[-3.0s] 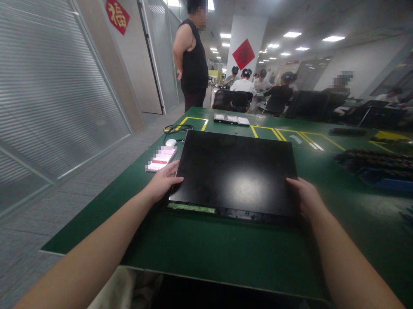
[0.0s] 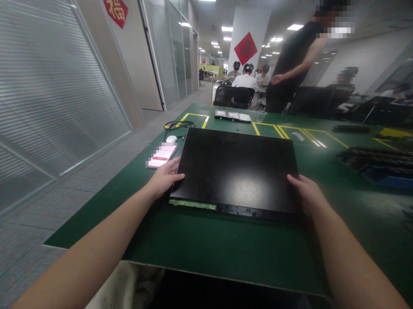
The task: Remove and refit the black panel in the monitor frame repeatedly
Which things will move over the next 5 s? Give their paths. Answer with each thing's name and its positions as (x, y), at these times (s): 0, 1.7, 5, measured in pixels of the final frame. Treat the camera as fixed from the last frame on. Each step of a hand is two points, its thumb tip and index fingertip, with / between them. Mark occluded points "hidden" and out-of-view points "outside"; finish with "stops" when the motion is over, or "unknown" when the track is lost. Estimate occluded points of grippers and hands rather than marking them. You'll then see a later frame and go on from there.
thin black display panel: (238, 167) (238, 167) (235, 175)
left hand: (188, 176)/(186, 158) (187, 177)/(187, 158) (186, 178)/(187, 169)

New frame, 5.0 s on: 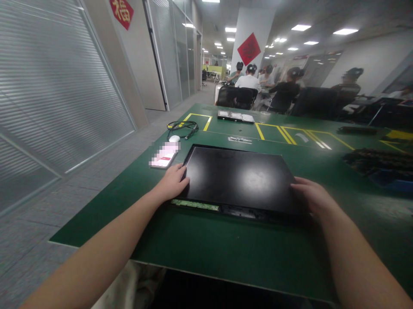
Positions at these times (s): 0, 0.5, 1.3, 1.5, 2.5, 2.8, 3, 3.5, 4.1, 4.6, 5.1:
left hand: (189, 178)/(189, 169) (188, 177)/(188, 169) (188, 177)/(187, 169) (187, 177)/(187, 169) (187, 177)/(187, 168) (187, 177)/(188, 168) (187, 177)/(187, 168) (193, 184)/(193, 170) (187, 196)/(196, 178) stops
right hand: (289, 186)/(287, 178) (289, 184)/(289, 172) (286, 183)/(288, 170) (287, 182)/(289, 170) (285, 184)/(285, 176) (285, 185)/(284, 178) (286, 185)/(284, 180) stops

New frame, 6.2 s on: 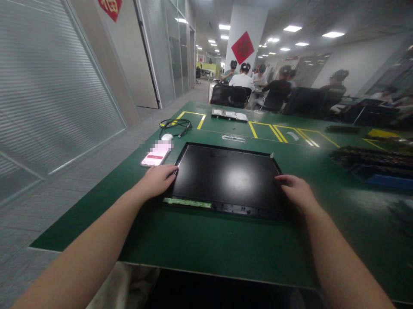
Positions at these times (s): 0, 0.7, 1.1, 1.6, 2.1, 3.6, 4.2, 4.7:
right hand: (283, 186)/(275, 179) (281, 186)/(277, 181) (285, 186)/(280, 177) (283, 186)/(278, 179) (283, 185)/(277, 179) (282, 184)/(277, 179) (281, 184)/(276, 179) (279, 179)/(279, 174)

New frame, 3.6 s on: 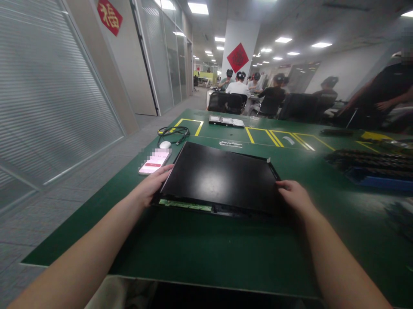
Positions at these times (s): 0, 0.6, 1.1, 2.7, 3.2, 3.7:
thin black display panel: (223, 175) (222, 175) (224, 172) (290, 163) (323, 176) (316, 176)
left hand: (179, 172)/(177, 166) (176, 173)/(178, 170) (181, 173)/(180, 164) (181, 181)/(186, 168) (187, 184)/(191, 185) (187, 189)/(192, 188)
right hand: (280, 189)/(275, 184) (279, 189)/(274, 184) (277, 184)/(277, 178) (325, 181)/(328, 174) (330, 181)/(337, 181) (318, 188)/(326, 187)

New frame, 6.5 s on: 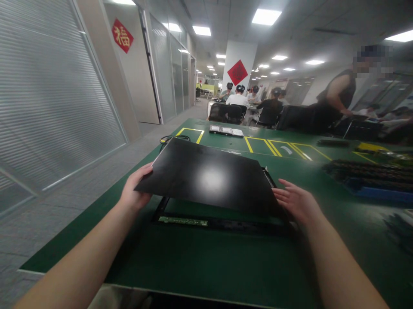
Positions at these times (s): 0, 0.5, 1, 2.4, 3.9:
thin black display panel: (212, 174) (214, 175) (219, 178) (225, 183) (224, 183)
left hand: (155, 167)/(157, 163) (160, 170)/(164, 164) (166, 172)/(168, 166) (175, 178)/(175, 174) (176, 180)/(178, 176)
right hand: (282, 190)/(278, 181) (281, 190)/(280, 184) (282, 191)/(283, 186) (284, 192)/(285, 190) (283, 195)/(281, 193)

